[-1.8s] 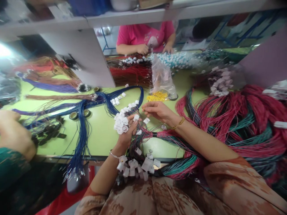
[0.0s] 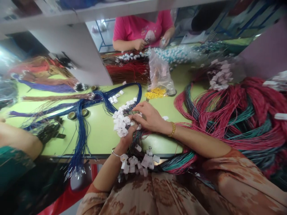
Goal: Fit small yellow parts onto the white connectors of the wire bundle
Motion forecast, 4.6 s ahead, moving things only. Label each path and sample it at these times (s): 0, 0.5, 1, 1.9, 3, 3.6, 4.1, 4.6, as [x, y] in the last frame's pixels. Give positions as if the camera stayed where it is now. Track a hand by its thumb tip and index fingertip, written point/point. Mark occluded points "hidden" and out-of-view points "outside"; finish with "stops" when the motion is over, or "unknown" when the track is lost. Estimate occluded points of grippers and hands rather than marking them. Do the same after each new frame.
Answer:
small yellow part: hidden hidden hidden [151, 100] [138, 114] hidden hidden hidden
right hand: [134, 117]/[132, 116] [145, 132]/[147, 135] [155, 99]/[154, 100] [153, 100]/[153, 101] [141, 115]/[139, 117] [138, 123]/[132, 122] [149, 101]/[146, 102] [146, 102]/[146, 101]

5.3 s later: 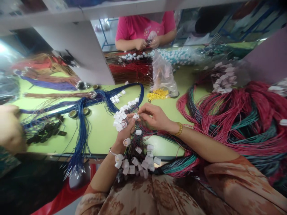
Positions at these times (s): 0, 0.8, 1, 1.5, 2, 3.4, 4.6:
small yellow part: hidden hidden hidden [150, 100] [146, 99] [138, 113] hidden
right hand: [141, 114]/[139, 116] [139, 121]/[132, 119] [138, 120]/[133, 118] [151, 101]/[151, 102] [146, 100]/[147, 101] [139, 115]/[137, 115] [134, 125]/[131, 116]

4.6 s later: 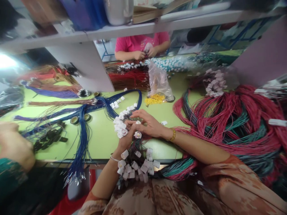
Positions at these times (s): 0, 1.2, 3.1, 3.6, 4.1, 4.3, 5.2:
small yellow part: hidden hidden hidden hidden [151, 102] [146, 104] [133, 121]
left hand: [136, 124]/[135, 125] [137, 123]/[136, 125] [131, 121]/[130, 127] [134, 121]/[137, 124] [136, 122]/[135, 121] [137, 122]/[135, 122] [133, 122]/[132, 122]
right hand: [133, 128]/[130, 120] [148, 105]/[147, 107] [134, 130]/[126, 126] [153, 104]/[152, 104] [150, 102]/[152, 103] [146, 106]/[146, 103] [138, 120]/[135, 123]

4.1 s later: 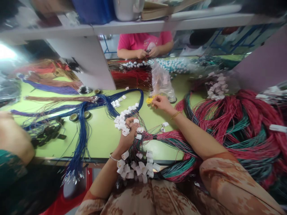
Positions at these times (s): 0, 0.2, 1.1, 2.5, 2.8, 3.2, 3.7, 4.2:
small yellow part: [152, 102] [147, 104] [135, 120] hidden hidden hidden hidden hidden
small yellow part: hidden hidden hidden [154, 102] [145, 103] [139, 109] [135, 118] hidden
right hand: [152, 102]/[153, 103] [147, 105]/[148, 103] [140, 120]/[137, 122] [154, 103]/[154, 104] [144, 105]/[146, 104] [140, 112]/[140, 111] [139, 117]/[135, 120] [139, 122]/[134, 123]

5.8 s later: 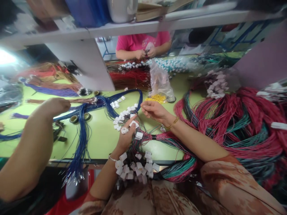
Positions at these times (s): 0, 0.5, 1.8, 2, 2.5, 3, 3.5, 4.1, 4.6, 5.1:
small yellow part: [141, 106] [136, 113] [134, 120] [134, 120] hidden hidden hidden hidden hidden hidden
left hand: [135, 123]/[136, 118] [132, 121]/[130, 115] [134, 124]/[131, 123] [134, 124]/[131, 123] [134, 124]/[130, 124] stops
right hand: [142, 108]/[142, 108] [138, 115]/[138, 113] [136, 120]/[136, 120] [136, 120]/[137, 119] [136, 120]/[138, 118] [136, 120]/[138, 119] [138, 121]/[139, 120] [137, 120]/[140, 118] [137, 121]/[137, 120] [134, 120]/[137, 118]

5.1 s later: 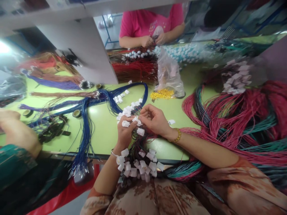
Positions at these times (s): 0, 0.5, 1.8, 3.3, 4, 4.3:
wire bundle with white connectors: [138, 137] [138, 138] [140, 138] [143, 132] stops
left hand: [138, 121]/[131, 122] [137, 121]/[132, 122] [138, 122]/[133, 122] [152, 132]/[149, 132] [152, 138]/[154, 131] [148, 138]/[148, 135]
right hand: [138, 118]/[142, 115] [140, 118]/[141, 117] [143, 120]/[139, 120] [154, 105]/[152, 108] [154, 98]/[155, 99] [154, 99]/[154, 99]

